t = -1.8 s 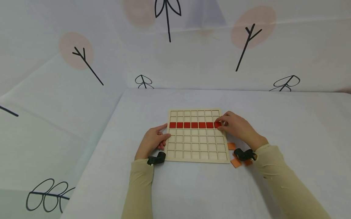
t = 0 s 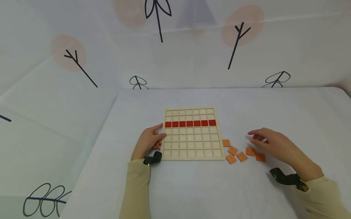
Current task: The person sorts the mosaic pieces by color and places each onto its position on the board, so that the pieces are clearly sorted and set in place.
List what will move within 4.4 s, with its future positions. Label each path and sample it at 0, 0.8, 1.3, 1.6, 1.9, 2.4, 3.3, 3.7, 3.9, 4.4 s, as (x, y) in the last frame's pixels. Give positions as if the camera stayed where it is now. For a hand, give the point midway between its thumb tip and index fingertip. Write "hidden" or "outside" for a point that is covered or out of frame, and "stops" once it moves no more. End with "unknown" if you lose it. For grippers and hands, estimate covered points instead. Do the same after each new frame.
orange square tile: (261, 157) (261, 157) (261, 157) (260, 157) (258, 156) (258, 155) (238, 147) (216, 144) (208, 142) (188, 137)
right hand: (255, 140) (265, 158) (265, 158) (265, 158) (263, 155) (263, 154) (244, 148) (222, 144) (213, 142) (194, 136)

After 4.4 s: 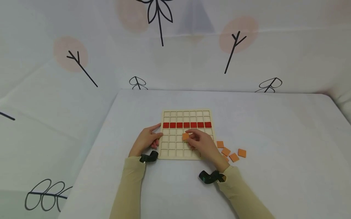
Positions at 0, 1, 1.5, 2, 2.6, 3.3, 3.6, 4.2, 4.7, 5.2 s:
orange square tile: (185, 137) (169, 131) (166, 131) stops
right hand: (191, 137) (173, 131) (172, 132) (171, 131) (170, 132) (176, 135) (184, 138) (211, 143) (235, 147) (248, 153)

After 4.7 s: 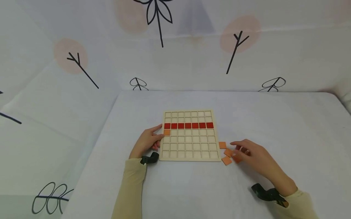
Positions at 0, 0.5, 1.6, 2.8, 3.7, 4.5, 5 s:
orange square tile: (245, 154) (245, 154) (244, 156) (224, 144) (188, 136) (176, 132) (173, 133)
right hand: (237, 150) (251, 155) (251, 157) (228, 145) (193, 137) (180, 133) (179, 133)

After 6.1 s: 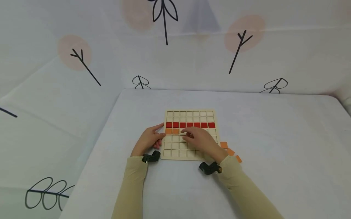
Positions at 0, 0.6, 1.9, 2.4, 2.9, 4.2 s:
orange square tile: (239, 159) hidden (238, 161) (238, 161) (235, 161) (206, 141)
right hand: (187, 137) (209, 146) (243, 163) (244, 162) (240, 161) (212, 139)

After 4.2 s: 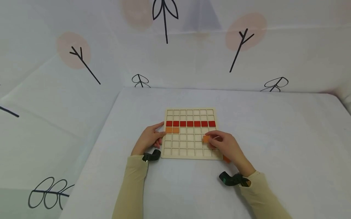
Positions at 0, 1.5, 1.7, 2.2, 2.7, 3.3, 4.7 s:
orange square tile: (207, 139) (186, 129) (185, 129) stops
right hand: (212, 138) (192, 129) (191, 130) (190, 130) (190, 130) (191, 135) (210, 144)

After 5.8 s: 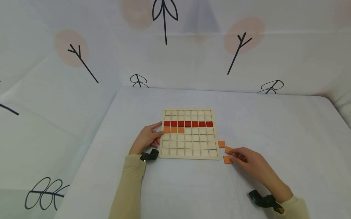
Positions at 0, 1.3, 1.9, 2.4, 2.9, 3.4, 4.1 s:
orange square tile: (228, 159) (227, 162) (227, 160) (223, 153) (214, 145) (207, 140) (198, 138)
right hand: (235, 157) (233, 163) (231, 159) (229, 152) (220, 144) (212, 140) (203, 136)

